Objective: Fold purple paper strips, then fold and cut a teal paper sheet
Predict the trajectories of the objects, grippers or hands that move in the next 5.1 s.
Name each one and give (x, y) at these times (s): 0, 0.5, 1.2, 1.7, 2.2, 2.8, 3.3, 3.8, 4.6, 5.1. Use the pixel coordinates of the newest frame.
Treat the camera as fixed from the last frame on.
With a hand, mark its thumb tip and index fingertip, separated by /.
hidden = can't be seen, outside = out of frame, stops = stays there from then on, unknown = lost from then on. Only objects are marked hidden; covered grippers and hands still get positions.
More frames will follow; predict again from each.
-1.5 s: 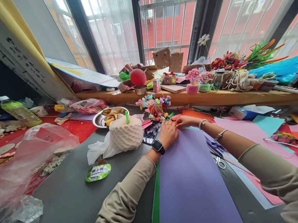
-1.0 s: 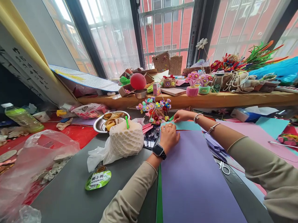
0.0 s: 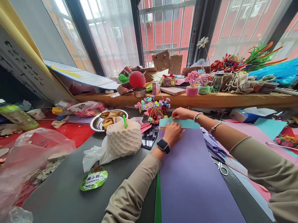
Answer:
teal paper sheet: (183, 124) (181, 121) (186, 101) (200, 100) (200, 162) (207, 180) (194, 183) (187, 183) (191, 184) (193, 180)
purple paper sheet: (193, 175) (193, 175) (193, 175) (196, 182) (190, 164) (182, 140) (182, 140) (182, 140) (176, 142) (172, 139)
left hand: (184, 130)/(179, 129) (186, 130)/(180, 130) (186, 134)/(181, 132) (201, 187)/(198, 157) unknown
right hand: (174, 119)/(172, 120) (175, 114)/(173, 115) (185, 69)/(186, 70) (236, 80)/(235, 79) (239, 141)/(237, 141) (232, 150)/(224, 149) (211, 177)/(202, 146) (202, 154)/(200, 142) (211, 150)/(211, 144) (218, 177)/(212, 145)

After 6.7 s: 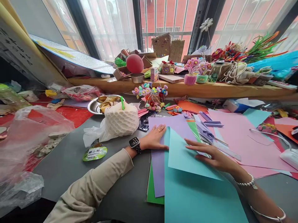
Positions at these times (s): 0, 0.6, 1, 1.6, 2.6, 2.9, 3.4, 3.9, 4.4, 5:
teal paper sheet: (196, 183) (197, 190) (195, 192) stops
right hand: (197, 157)/(185, 147) (195, 180)/(180, 159) (193, 187)/(178, 162) (191, 167)/(180, 152) unknown

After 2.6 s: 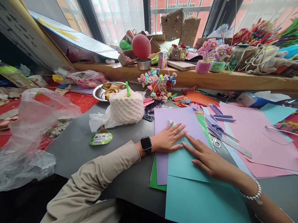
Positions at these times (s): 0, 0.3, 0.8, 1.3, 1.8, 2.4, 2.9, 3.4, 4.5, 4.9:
teal paper sheet: (198, 183) (198, 183) (197, 183) (197, 183) (197, 183) (198, 183) (198, 181) (199, 179) (196, 164) (196, 144)

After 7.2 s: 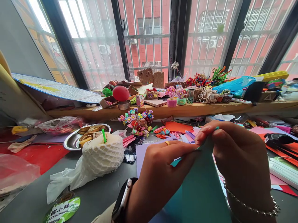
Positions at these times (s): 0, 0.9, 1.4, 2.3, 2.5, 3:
left hand: (198, 155)/(204, 150) (200, 155)/(207, 154) (200, 156)/(206, 155) (192, 150)/(198, 149) stops
right hand: (211, 130)/(204, 134) (222, 129)/(207, 133) (219, 128)/(206, 125) (200, 129)/(199, 130) (197, 130)/(199, 131) (199, 128)/(199, 128)

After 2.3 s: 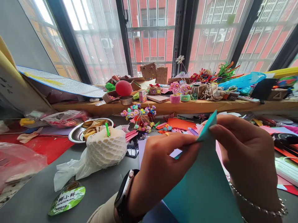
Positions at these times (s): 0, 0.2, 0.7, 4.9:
teal paper sheet: (203, 186) (203, 186) (203, 186) (190, 166)
left hand: (199, 146)/(204, 145) (199, 146)/(204, 145) (199, 144)/(203, 143) (177, 144)/(177, 142)
right hand: (207, 125)/(207, 126) (204, 126)/(206, 127) (207, 124)/(207, 124) (203, 134)/(203, 136)

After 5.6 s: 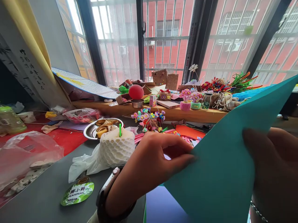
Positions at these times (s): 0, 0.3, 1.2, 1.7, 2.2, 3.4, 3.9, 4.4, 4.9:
teal paper sheet: (221, 161) (221, 155) (218, 146) (216, 147) (217, 144) (217, 140) (216, 141) (212, 134) (209, 131)
left hand: (195, 158)/(198, 156) (191, 150)/(194, 148) (181, 152)/(184, 152) (178, 147)/(181, 147) (184, 139)/(185, 138) (184, 147)/(184, 147) (180, 146)/(184, 144) (172, 135)/(174, 135) (171, 137)/(172, 136)
right hand: (241, 132)/(242, 135) (230, 140)/(226, 133) (242, 136)/(240, 131) (241, 133)/(239, 129) (238, 132)/(235, 129) (228, 138)/(229, 135) (227, 140)/(232, 134) (229, 134)/(226, 126) (224, 135)/(226, 135)

